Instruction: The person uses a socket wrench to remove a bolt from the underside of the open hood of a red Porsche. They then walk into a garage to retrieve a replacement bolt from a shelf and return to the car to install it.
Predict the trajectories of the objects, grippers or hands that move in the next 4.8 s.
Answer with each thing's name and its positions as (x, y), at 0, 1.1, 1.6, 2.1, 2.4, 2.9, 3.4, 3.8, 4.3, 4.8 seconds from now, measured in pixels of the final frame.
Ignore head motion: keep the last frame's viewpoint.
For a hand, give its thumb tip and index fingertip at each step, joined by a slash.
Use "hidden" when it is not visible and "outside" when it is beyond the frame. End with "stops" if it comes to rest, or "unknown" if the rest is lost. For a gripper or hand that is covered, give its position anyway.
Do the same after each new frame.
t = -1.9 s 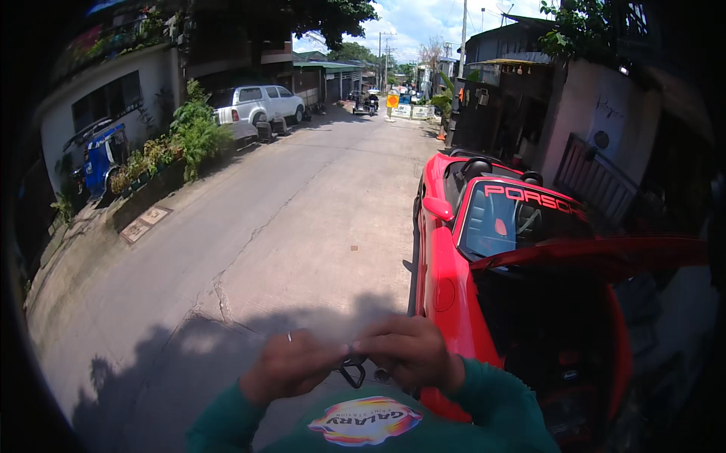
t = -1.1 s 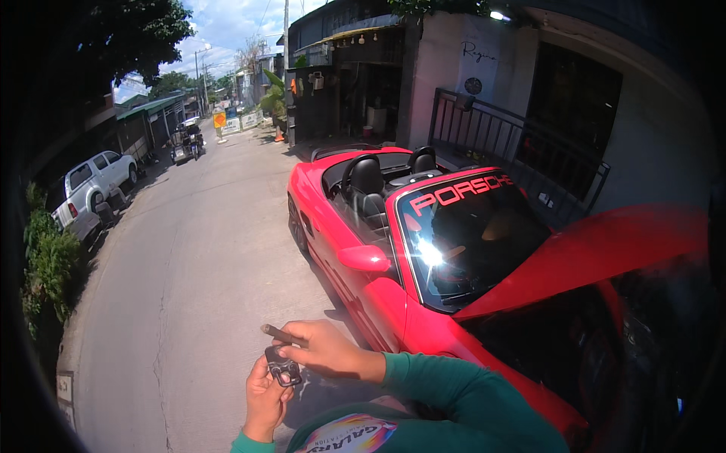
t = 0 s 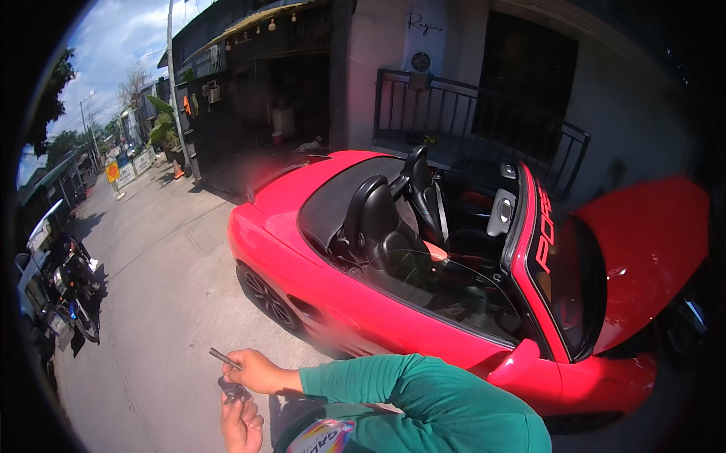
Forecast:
black metal hood latch striker: (233, 390) (168, 220) (167, 186) (178, 163) (193, 147) (216, 139) (233, 127) (248, 116) (261, 106) (273, 100)
L-shaped socket wrench: (225, 359) (168, 211) (174, 187) (183, 163) (198, 149) (221, 134) (235, 125) (251, 115) (262, 105) (274, 99)
small metal bolt: hidden hidden hidden hidden hidden (219, 136) (233, 125) (249, 116) hidden hidden
left hand: (236, 400)/(230, 387) (165, 218)/(167, 217) (165, 186)/(168, 186) (176, 163)/(178, 163) (192, 147)/(193, 147) (215, 138)/(216, 138) (233, 126)/(234, 126) (248, 116)/(248, 115) (260, 107)/(260, 106) (272, 100)/(273, 99)
right hand: (227, 376)/(228, 374) (166, 212)/(167, 215) (172, 189)/(173, 190) (181, 164)/(184, 164) (195, 150)/(196, 151) (219, 135)/(220, 136) (234, 125)/(234, 125) (249, 115)/(249, 116) (261, 106)/(261, 106) (273, 99)/(274, 99)

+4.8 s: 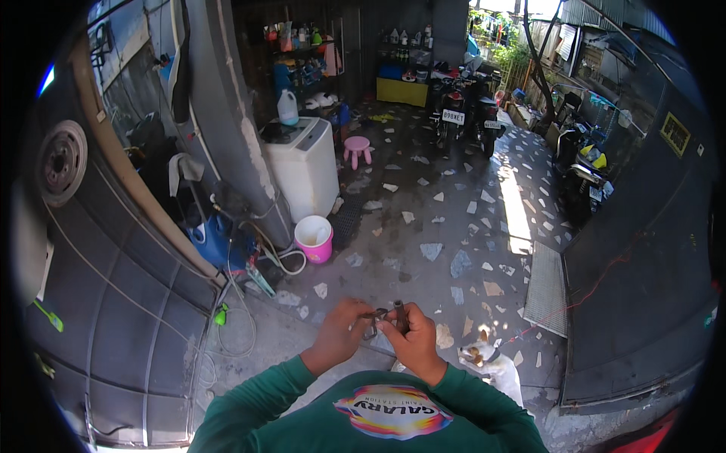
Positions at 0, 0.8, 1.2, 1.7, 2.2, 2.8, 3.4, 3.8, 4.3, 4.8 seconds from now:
black metal hood latch striker: (375, 320) (391, 141) (382, 106) (392, 84) (395, 63) (400, 50) (403, 48) (403, 47) (397, 45) (389, 43)
L-shaped socket wrench: (400, 316) (398, 134) (390, 100) (398, 78) (399, 59) (404, 49) (405, 44) (406, 43) (403, 47) (398, 49)
left hand: (366, 318)/(369, 310) (391, 139)/(394, 141) (379, 106)/(383, 107) (391, 84)/(392, 84) (393, 63)/(392, 62) (400, 51)/(401, 49) (403, 48)/(404, 48) (403, 46)/(404, 47) (398, 45)/(397, 45) (390, 43)/(389, 43)
right hand: (380, 326)/(392, 319) (395, 135)/(398, 137) (387, 103)/(390, 103) (395, 80)/(397, 81) (397, 61)/(398, 59) (403, 49)/(404, 48) (404, 45)/(404, 44) (405, 43)/(405, 43) (403, 47)/(403, 48) (397, 49)/(397, 49)

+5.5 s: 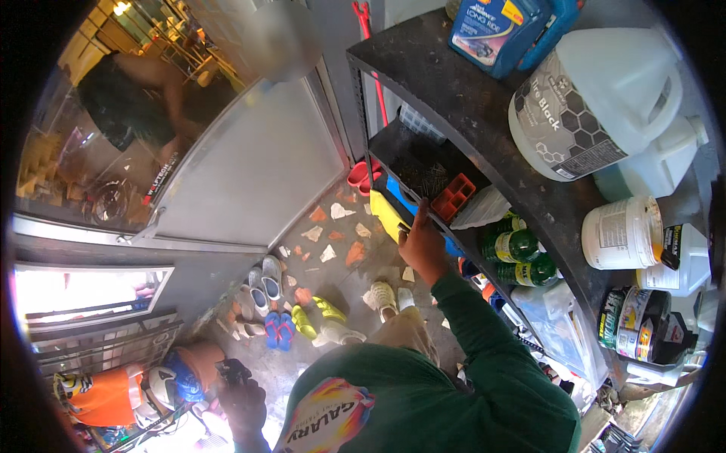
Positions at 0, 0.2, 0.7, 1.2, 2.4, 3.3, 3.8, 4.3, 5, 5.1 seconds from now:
black metal hood latch striker: (233, 373) (245, 366) (232, 386) (220, 405) (227, 405) (232, 402) (233, 406) (260, 446) (254, 452) outside
L-shaped socket wrench: (405, 229) (415, 226) hidden hidden hidden (419, 212) (384, 229) (248, 408) (246, 428) (246, 429)
small dark bolt: hidden hidden hidden hidden hidden hidden hidden (251, 425) (247, 440) (248, 441)
left hand: (229, 382)/(231, 369) (233, 369)/(246, 359) (221, 388)/(233, 382) (227, 410)/(222, 396) (223, 412)/(226, 398) (225, 401)/(229, 392) (225, 403)/(230, 395) (260, 443)/(254, 434) (253, 452)/(251, 443) (255, 452)/(252, 444)
right hand: (404, 234)/(427, 203) (415, 229)/(430, 200) (423, 182)/(429, 182) (423, 193)/(430, 188) (424, 187)/(430, 186) (411, 191)/(405, 194) (371, 217)/(369, 219) (252, 424)/(253, 422) (248, 438)/(247, 435) (250, 439)/(248, 436)

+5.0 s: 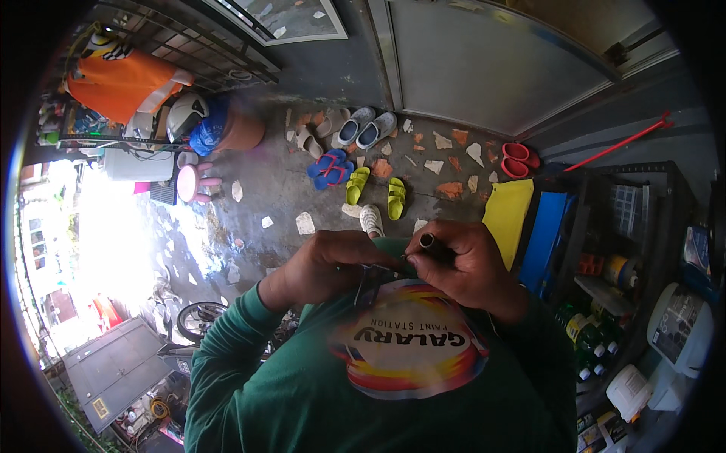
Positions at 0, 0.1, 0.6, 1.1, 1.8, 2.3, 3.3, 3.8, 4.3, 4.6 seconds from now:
black metal hood latch striker: (372, 280) (371, 282) (368, 293) (342, 334) (192, 372) (156, 354) (106, 312) (88, 282) (82, 272) (81, 274)
L-shaped socket wrench: (434, 246) (431, 247) (421, 271) (381, 315) (184, 364) (149, 339) (101, 307) (86, 273) (83, 268) (80, 269)
small dark bolt: (405, 259) (401, 261) (393, 282) (356, 326) (185, 367) (153, 346) hidden hidden hidden hidden
left hand: (367, 276)/(394, 266) (366, 278)/(393, 268) (368, 292)/(386, 277) (342, 331)/(350, 320) (194, 369)/(185, 364) (158, 361)/(154, 348) (105, 311)/(105, 309) (87, 282)/(88, 280) (82, 273)/(82, 272) (81, 274)/(81, 273)
right hand: (415, 260)/(417, 254) (412, 262)/(413, 256) (410, 291)/(404, 276) (370, 329)/(364, 320) (190, 367)/(180, 365) (154, 345)/(150, 343) (102, 310)/(103, 309) (86, 275)/(87, 276) (83, 269)/(84, 270) (81, 269)/(81, 270)

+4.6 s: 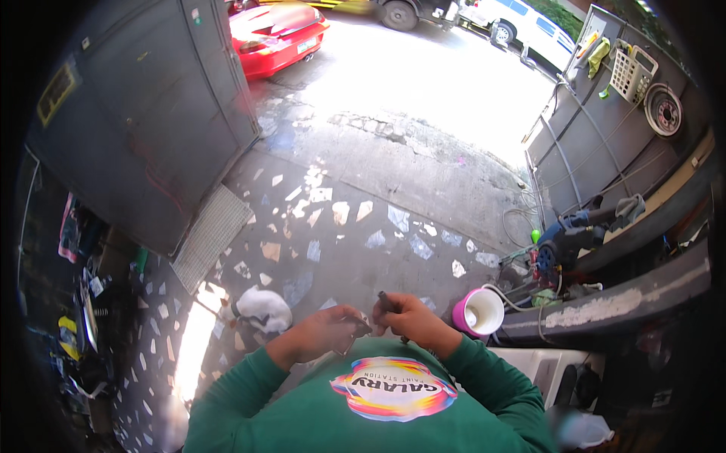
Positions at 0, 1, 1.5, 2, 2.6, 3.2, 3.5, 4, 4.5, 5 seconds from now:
black metal hood latch striker: (357, 325) (373, 48) (370, 18) (378, 10) (360, 1) outside outside outside outside outside
L-shaped socket wrench: (389, 305) (377, 45) (374, 16) (382, 8) outside outside outside outside outside outside
left hand: (356, 328)/(363, 322) (374, 46)/(374, 51) (371, 17)/(372, 19) (380, 9)/(380, 11) (362, 0)/(362, 1) outside outside outside outside outside
right hand: (385, 322)/(378, 319) (377, 46)/(375, 47) (374, 16)/(372, 17) (381, 8)/(380, 9) outside outside outside outside outside outside

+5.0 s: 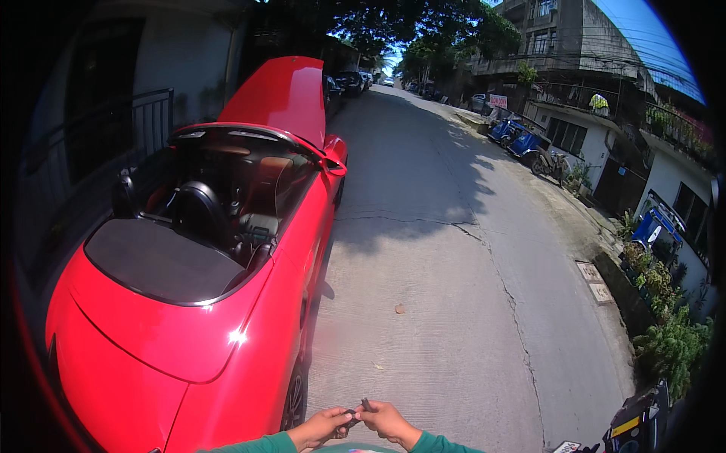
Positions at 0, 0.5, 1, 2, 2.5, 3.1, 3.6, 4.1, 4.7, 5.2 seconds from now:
black metal hood latch striker: (347, 419) (411, 248) (422, 177) (397, 131) (382, 117) (367, 103) (358, 94) (341, 88) (333, 83) (326, 81)
L-shaped socket wrench: (368, 407) (450, 269) (445, 189) (407, 136) (398, 124) (386, 122) (364, 97) (342, 88) (332, 83) (325, 82)
left hand: (351, 416)/(355, 416) (413, 244)/(413, 248) (422, 175)/(423, 177) (397, 130)/(397, 131) (382, 116)/(382, 117) (367, 102)/(367, 103) (357, 93)/(358, 94) (341, 87)/(340, 88) (333, 82)/(332, 83) (326, 81)/(325, 81)
right hand: (355, 413)/(355, 413) (449, 260)/(444, 264) (440, 187)/(438, 188) (417, 154)/(416, 155) (396, 123)/(396, 124) (386, 121)/(386, 123) (366, 97)/(366, 97) (344, 88)/(344, 89) (333, 84)/(333, 84) (325, 82)/(325, 83)

